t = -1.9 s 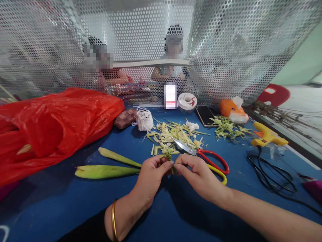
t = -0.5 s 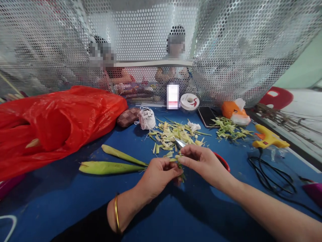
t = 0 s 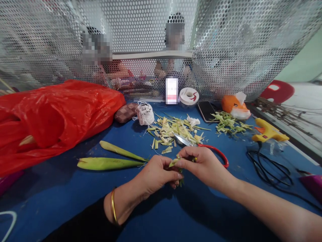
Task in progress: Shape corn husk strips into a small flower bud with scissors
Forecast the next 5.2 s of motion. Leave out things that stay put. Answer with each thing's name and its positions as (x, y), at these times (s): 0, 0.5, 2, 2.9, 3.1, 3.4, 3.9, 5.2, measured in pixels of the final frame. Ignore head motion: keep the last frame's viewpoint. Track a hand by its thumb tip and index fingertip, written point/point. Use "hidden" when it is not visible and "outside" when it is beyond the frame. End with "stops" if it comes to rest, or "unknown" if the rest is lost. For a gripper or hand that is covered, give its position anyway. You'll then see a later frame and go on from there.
small corn husk flower bud: (178, 163) (179, 164) (176, 155) (193, 145) (193, 145) (188, 145) (180, 155) (179, 147)
left hand: (184, 177)/(182, 178) (188, 171)/(181, 173) (185, 165)/(179, 166) (178, 153)/(179, 161) (179, 155)/(179, 161) (181, 158)/(179, 159) (183, 164)/(178, 159) (170, 146)/(174, 154)
right hand: (175, 161)/(181, 166) (176, 154)/(179, 158) (175, 154)/(176, 153) (194, 129)/(199, 132) (195, 128)/(199, 132) (190, 133)/(195, 136) (180, 146)/(184, 146) (187, 133)/(186, 141)

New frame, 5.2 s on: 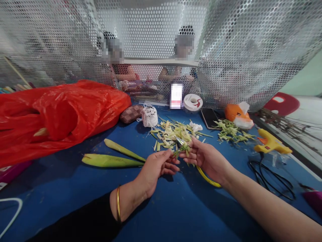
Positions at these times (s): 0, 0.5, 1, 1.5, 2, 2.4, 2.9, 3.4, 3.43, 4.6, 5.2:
small corn husk flower bud: (181, 151) (181, 151) (181, 154) (183, 158) (180, 152) (183, 156) (179, 159) (183, 160) (185, 159) (187, 158) (183, 162)
left hand: (173, 149)/(176, 157) (178, 159)/(176, 159) (179, 156)/(178, 163) (183, 161)/(180, 167) (181, 158)/(178, 163) (185, 162)/(181, 166) (185, 163)/(182, 164) (181, 156)/(182, 165) (179, 153)/(181, 164) (176, 156)/(186, 166) (186, 164)/(182, 163)
right hand: (189, 138)/(188, 146) (191, 136)/(187, 147) (182, 149)/(184, 151) (180, 153)/(183, 156) (187, 144)/(184, 150) (182, 150)/(184, 155) (179, 154)/(181, 160) (183, 150)/(187, 159) (184, 149)/(188, 158) (189, 148)/(190, 152) (183, 152)/(188, 158)

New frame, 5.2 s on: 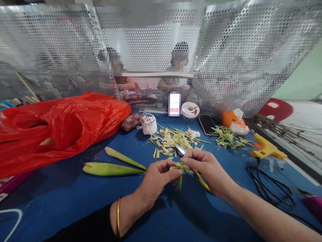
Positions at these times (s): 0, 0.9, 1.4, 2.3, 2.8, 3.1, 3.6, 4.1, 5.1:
small corn husk flower bud: (181, 169) (174, 165) (176, 166) (179, 156) hidden hidden hidden hidden hidden
narrow corn husk leaf: (124, 159) (124, 159) (124, 159) (124, 159) (124, 159) (124, 159) (124, 159) (124, 159) (148, 131)
left hand: (184, 171)/(180, 170) (174, 162)/(174, 167) (178, 163)/(174, 165) (166, 155)/(171, 163) (178, 168)/(175, 172) unknown
right hand: (181, 159)/(186, 165) (178, 163)/(180, 165) (178, 163)/(180, 170) (179, 161)/(179, 161) unknown

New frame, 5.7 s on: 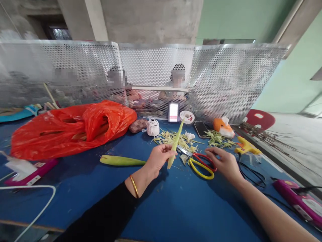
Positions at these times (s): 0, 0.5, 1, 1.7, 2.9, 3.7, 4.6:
narrow corn husk leaf: (176, 143) (188, 146) (185, 147) (180, 146) (193, 142) (177, 167) (189, 148)
left hand: (176, 151)/(175, 149) (187, 152)/(184, 155) (184, 157)/(178, 157) (181, 153)/(175, 152) (184, 156)/(179, 154) (178, 148)/(177, 151) (184, 157)/(186, 163)
right hand: (205, 151)/(204, 153) (180, 147)/(182, 150) (181, 152)/(182, 153) (197, 134)/(199, 139) (190, 143)/(190, 144) (184, 157)/(177, 156) (205, 132)/(208, 134)

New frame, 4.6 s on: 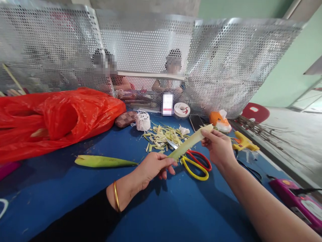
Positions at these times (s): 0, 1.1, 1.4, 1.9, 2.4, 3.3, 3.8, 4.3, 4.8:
narrow corn husk leaf: (182, 149) (122, 132) (123, 141) stops
wide corn husk leaf: (105, 162) (105, 162) (107, 166) (170, 146) (168, 147) (168, 145) (168, 144) (175, 138) (177, 137)
left hand: (176, 159)/(177, 166) (134, 136)/(134, 137) (112, 170)/(113, 163) (165, 127)/(170, 131) (177, 150)/(171, 146) (171, 144)/(168, 144) (171, 141)/(169, 143) (180, 158)/(181, 155) (174, 148)/(180, 156)
right hand: (201, 130)/(204, 132) (181, 146)/(184, 150) (180, 151)/(181, 155) (177, 150)/(172, 158) (169, 157)/(171, 162) (173, 152)/(176, 152) (175, 150)/(174, 158) (178, 149)/(179, 155) (181, 144)/(181, 152)

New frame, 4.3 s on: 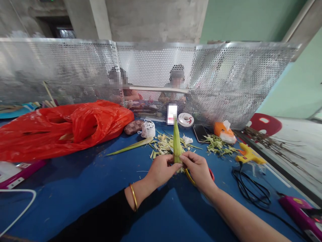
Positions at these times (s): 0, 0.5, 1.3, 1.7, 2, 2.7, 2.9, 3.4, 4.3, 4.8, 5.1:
wide corn husk leaf: (177, 146) (179, 145) (170, 137) (169, 134) (165, 134) (162, 131) (178, 139) (198, 154) (204, 153) (212, 161) (196, 182)
scissors with red and yellow handles: (193, 168) (193, 168) (193, 168) (188, 165) (197, 163) (194, 168) (191, 171) stops
left hand: (182, 165)/(183, 163) (176, 155)/(181, 163) (167, 149)/(167, 153) (162, 148)/(160, 146) (160, 146)/(159, 146) (160, 142)/(158, 146) (170, 151)/(167, 155) (187, 168)/(188, 166) (168, 147)/(167, 153) (161, 142)/(157, 142) (171, 147)/(170, 155)
right hand: (180, 156)/(181, 162) (182, 152)/(183, 160) (188, 154)/(194, 162) (204, 177)/(190, 160) (200, 169)/(192, 155) (191, 173)/(190, 162) (194, 173)/(190, 165) (193, 155)/(191, 158) (195, 153)/(195, 161) (195, 157)/(192, 154) (192, 170)/(185, 158)

